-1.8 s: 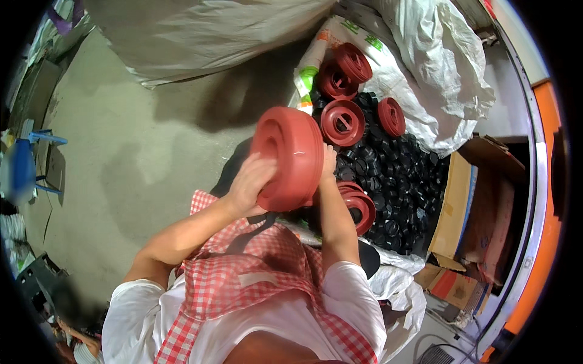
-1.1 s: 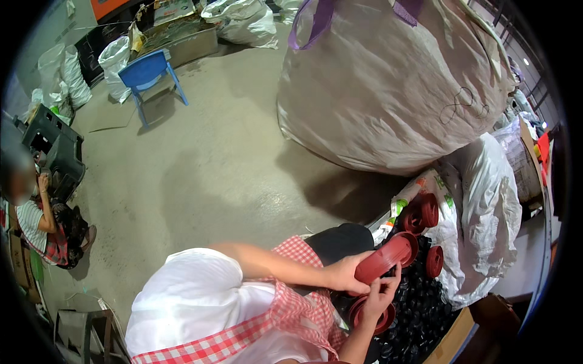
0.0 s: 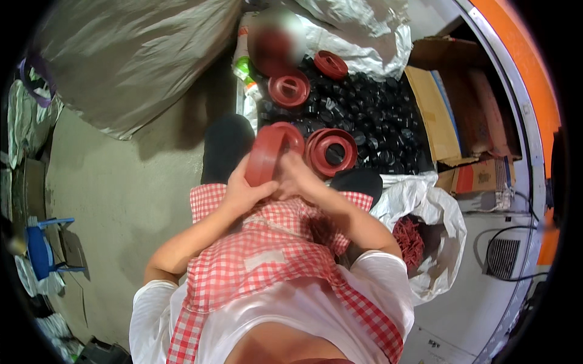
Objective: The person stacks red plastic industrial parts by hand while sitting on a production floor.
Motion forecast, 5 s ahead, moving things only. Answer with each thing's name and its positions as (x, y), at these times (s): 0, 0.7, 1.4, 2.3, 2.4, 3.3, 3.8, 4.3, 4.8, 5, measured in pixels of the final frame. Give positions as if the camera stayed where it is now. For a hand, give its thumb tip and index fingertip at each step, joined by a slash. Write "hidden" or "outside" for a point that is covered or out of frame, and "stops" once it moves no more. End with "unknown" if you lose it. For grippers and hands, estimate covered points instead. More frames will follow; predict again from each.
red plastic wheel: (265, 157) (340, 141) (336, 152) stops
red plastic wheel: (289, 139) (289, 139) (277, 132) (218, 113) (233, 116) (270, 147) (271, 149) (266, 145) (310, 142) (359, 135)
left hand: (277, 184)/(265, 153) (283, 144)/(266, 114) (254, 121)/(248, 106) (213, 127)/(208, 115) (249, 143)/(237, 122) (285, 171)/(278, 145) (283, 172)/(275, 143) (278, 166)/(271, 142) (319, 175)/(304, 131) (310, 129)/(300, 118)
right hand: (273, 167)/(274, 151) (336, 154)/(350, 129) (268, 146)/(279, 124) (273, 166)/(276, 160) (279, 145)/(290, 135) (278, 172)/(285, 138) (283, 166)/(294, 139) (280, 166)/(297, 134) (316, 150)/(317, 135) (355, 150)/(375, 132)

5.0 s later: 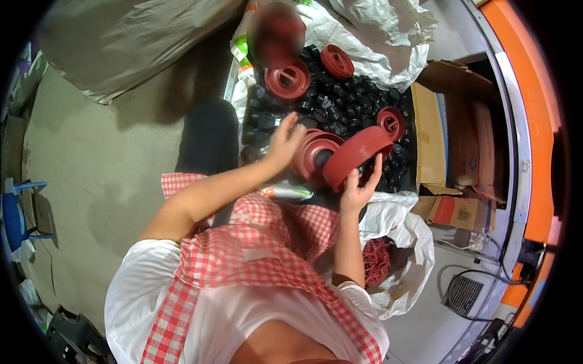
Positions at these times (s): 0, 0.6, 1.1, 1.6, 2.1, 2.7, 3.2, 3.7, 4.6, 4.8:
red plastic wheel: (321, 157) (342, 160) (354, 153) (363, 143) (442, 114) hidden hidden hidden hidden hidden
red plastic wheel: (357, 157) (357, 165) (369, 156) (380, 152) (453, 187) hidden hidden hidden hidden hidden
red plastic wheel: (308, 153) (328, 154) (339, 148) (345, 130) (414, 25) hidden hidden hidden hidden hidden
red plastic wheel: (299, 150) (315, 147) (324, 142) (328, 118) outside hidden hidden hidden hidden hidden
left hand: (303, 132)/(294, 116) (311, 140)/(311, 148) (321, 137)/(311, 139) (331, 141)/(319, 117) unknown
right hand: (347, 167)/(372, 153) (350, 169)/(366, 162) (369, 155)/(377, 154) (383, 156)/(379, 146) (362, 183)/(364, 89) outside (283, 101)/(285, 89) (82, 139)/(56, 87) (148, 149)/(137, 128) (182, 149)/(181, 134)

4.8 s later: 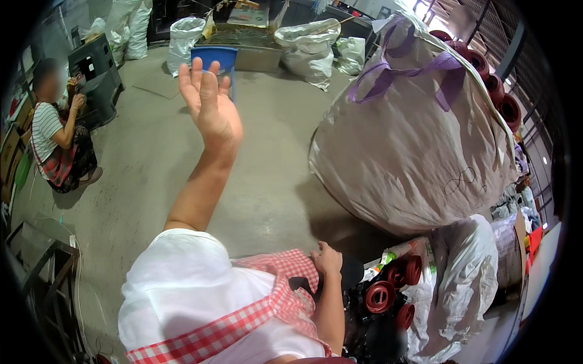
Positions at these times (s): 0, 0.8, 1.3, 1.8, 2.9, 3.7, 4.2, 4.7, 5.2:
red plastic wheel: (379, 297) (379, 297) (379, 297) (379, 297) (378, 294) (393, 306) (372, 314) (339, 317) (339, 317)
left hand: (205, 74)/(187, 65) (230, 86)/(208, 75) (180, 56)/(148, 49) (272, 115)/(272, 117) (401, 271)/(405, 268) (405, 282)/(403, 276) (394, 295)/(393, 298) (366, 311)/(378, 305) (396, 294)/(404, 284)
right hand: (313, 252)/(321, 247) (310, 255)/(318, 250) (307, 252)/(314, 247) (309, 253)/(315, 249) (346, 297)/(357, 296) (414, 324)/(412, 305) (383, 338)/(383, 329) outside (397, 287)/(408, 284)

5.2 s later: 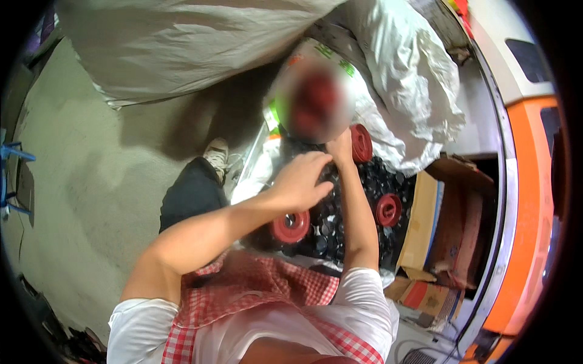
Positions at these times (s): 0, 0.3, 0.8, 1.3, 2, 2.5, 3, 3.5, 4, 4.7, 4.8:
red plastic wheel: (320, 93) (320, 93) (312, 101) (316, 105) (344, 183) (338, 208) (270, 212) stops
red plastic wheel: (308, 116) (308, 116) (308, 116) (308, 116) (308, 116) (308, 116) (308, 116) (307, 108) (312, 116) (323, 213) (311, 207)
left hand: (327, 186)/(327, 157) (324, 175)/(321, 147) (317, 168)/(315, 147) (327, 169)/(324, 148) (338, 172)/(334, 162) (333, 200)/(333, 183) (314, 213)/(312, 184) (331, 182)/(324, 155) (326, 164)/(319, 141) (325, 199)/(325, 183) (308, 198)/(307, 176)
right hand: (323, 132)/(334, 117) (320, 111)/(323, 107) (313, 129)/(322, 122) (319, 108)/(333, 105) (384, 217)/(369, 187) (368, 251)/(363, 232) (358, 318)/(366, 316) (302, 120)/(323, 112) (318, 106)/(332, 112) (359, 256)/(358, 244) (365, 277)/(371, 273)

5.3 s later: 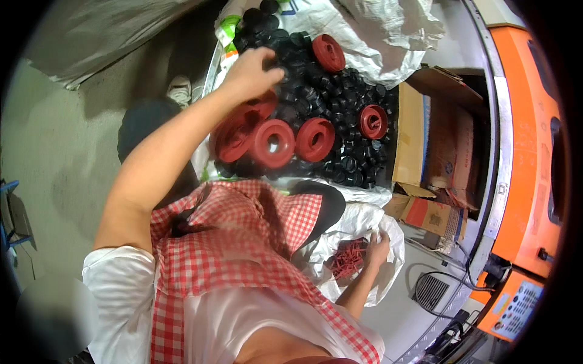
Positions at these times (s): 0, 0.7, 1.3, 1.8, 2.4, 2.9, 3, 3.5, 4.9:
red plastic wheel: (328, 53) (328, 55) (315, 124) (307, 142) (289, 145) (280, 146) stops
red plastic wheel: (373, 122) (373, 122) (373, 122) (373, 122) (373, 122) (373, 122) (373, 123) (362, 124) (320, 161)
left hand: (280, 77)/(271, 57) (288, 83)/(284, 66) (306, 101)/(306, 91) (305, 124)/(307, 111) (295, 136)/(293, 109) (285, 133)/(287, 113) (285, 130)/(286, 107) (297, 119)/(294, 103) (318, 147)/(319, 143)
right hand: (371, 233)/(377, 231) (320, 63)/(327, 59) (376, 165)/(344, 118) (354, 177)/(331, 145) (357, 243)/(359, 240) (355, 133)/(363, 131) (352, 128)/(359, 127) (365, 138)/(373, 135) (307, 192)/(322, 177)

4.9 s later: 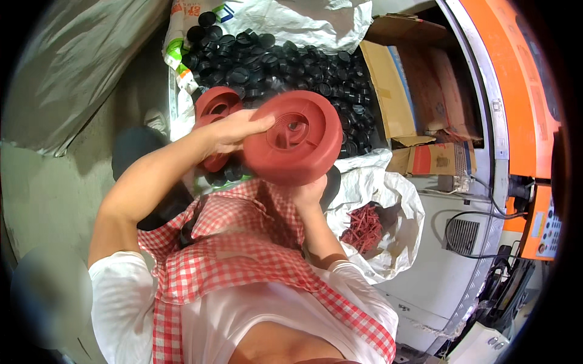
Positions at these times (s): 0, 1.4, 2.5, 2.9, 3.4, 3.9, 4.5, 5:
red plastic wheel: (214, 157) (214, 157) (273, 139) (268, 118) (274, 164) (253, 156) (210, 160) (210, 160)
red plastic wheel: (291, 137) (259, 157) stops
left hand: (276, 122)/(283, 120) (240, 74)/(234, 63) (256, 110)/(265, 106) (247, 105)/(249, 102) (247, 175)/(264, 177) (239, 141)/(246, 111) (208, 83)/(206, 67) (217, 103)/(217, 94)
right hand: (288, 170)/(298, 151) (221, 166)/(233, 135) (281, 172)/(310, 143) (338, 194)/(345, 185) (274, 181)/(278, 171) (348, 226)/(346, 226) (313, 131)/(316, 126) (296, 142)/(298, 144)

